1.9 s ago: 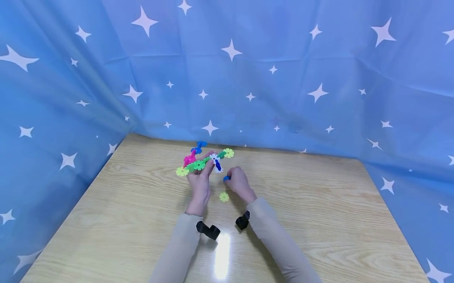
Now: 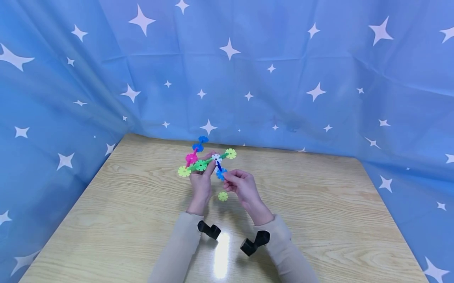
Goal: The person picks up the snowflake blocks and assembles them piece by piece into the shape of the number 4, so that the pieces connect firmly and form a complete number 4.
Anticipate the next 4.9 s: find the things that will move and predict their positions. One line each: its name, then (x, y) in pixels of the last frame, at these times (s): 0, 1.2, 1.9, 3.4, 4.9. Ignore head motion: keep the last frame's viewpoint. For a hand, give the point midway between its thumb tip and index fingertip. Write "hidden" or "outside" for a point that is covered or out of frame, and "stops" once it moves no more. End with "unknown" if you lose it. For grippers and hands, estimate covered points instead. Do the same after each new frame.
multicolored snowflake block assembly: (201, 163) (205, 160) (202, 160) (203, 160) (220, 156)
blue snowflake block: (221, 175) (223, 174) (220, 172) (220, 173) (234, 171)
yellow-green snowflake block: (223, 197) (223, 197) (222, 195) (245, 153) (238, 149)
dark blue snowflake block: (219, 166) (221, 166) (219, 165) (219, 165) (235, 165)
left hand: (219, 157) (225, 162) (221, 161) (221, 162) (238, 159)
right hand: (230, 176) (230, 179) (228, 196) (255, 151) (242, 147)

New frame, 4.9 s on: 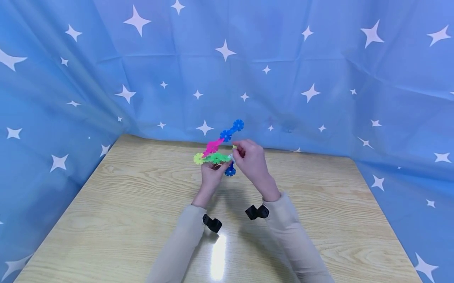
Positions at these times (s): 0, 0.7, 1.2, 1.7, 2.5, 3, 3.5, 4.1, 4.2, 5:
multicolored snowflake block assembly: (216, 156) (216, 158) (209, 157) (200, 157) (198, 157) (199, 158) (201, 158) (206, 160) stops
blue snowflake block: (230, 171) (229, 175) (224, 174) (215, 174) (214, 173) (214, 174) (216, 175) (220, 177) stops
yellow-green snowflake block: (234, 149) (235, 152) (226, 151) (218, 151) (217, 150) (217, 151) (219, 152) (224, 154) stops
white snowflake block: hidden hidden hidden hidden hidden (222, 168) (239, 152) (233, 146) stops
dark blue snowflake block: (231, 165) (231, 167) (224, 166) (216, 166) (215, 165) (215, 166) (217, 167) (221, 169) stops
left hand: (235, 159) (236, 162) (229, 163) (221, 162) (219, 161) (219, 162) (221, 163) (225, 165) stops
right hand: (238, 147) (238, 153) (241, 147) (232, 159) (222, 167) (231, 167) (248, 151) (242, 145) (241, 145) (238, 145)

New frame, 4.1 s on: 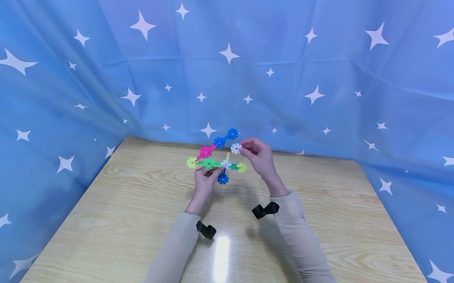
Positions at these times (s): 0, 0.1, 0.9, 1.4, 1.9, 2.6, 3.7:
multicolored snowflake block assembly: (209, 162) (210, 162) (211, 162) (210, 165) (215, 165) (218, 167) (233, 183)
blue snowflake block: (223, 179) (223, 179) (224, 179) (223, 183) (226, 183) (231, 186) (246, 201)
yellow-green snowflake block: (228, 156) (228, 157) (230, 158) (229, 161) (234, 163) (236, 164) (248, 179)
white snowflake block: (236, 149) (235, 149) (234, 151) (231, 155) (236, 156) (237, 156) (249, 171)
dark blue snowflake block: (224, 171) (225, 171) (225, 172) (225, 175) (229, 176) (233, 178) (246, 193)
left hand: (228, 167) (229, 167) (229, 166) (230, 170) (233, 173) (237, 173) (233, 175)
right hand: (245, 147) (244, 148) (241, 147) (240, 153) (244, 153) (246, 173) (261, 188)

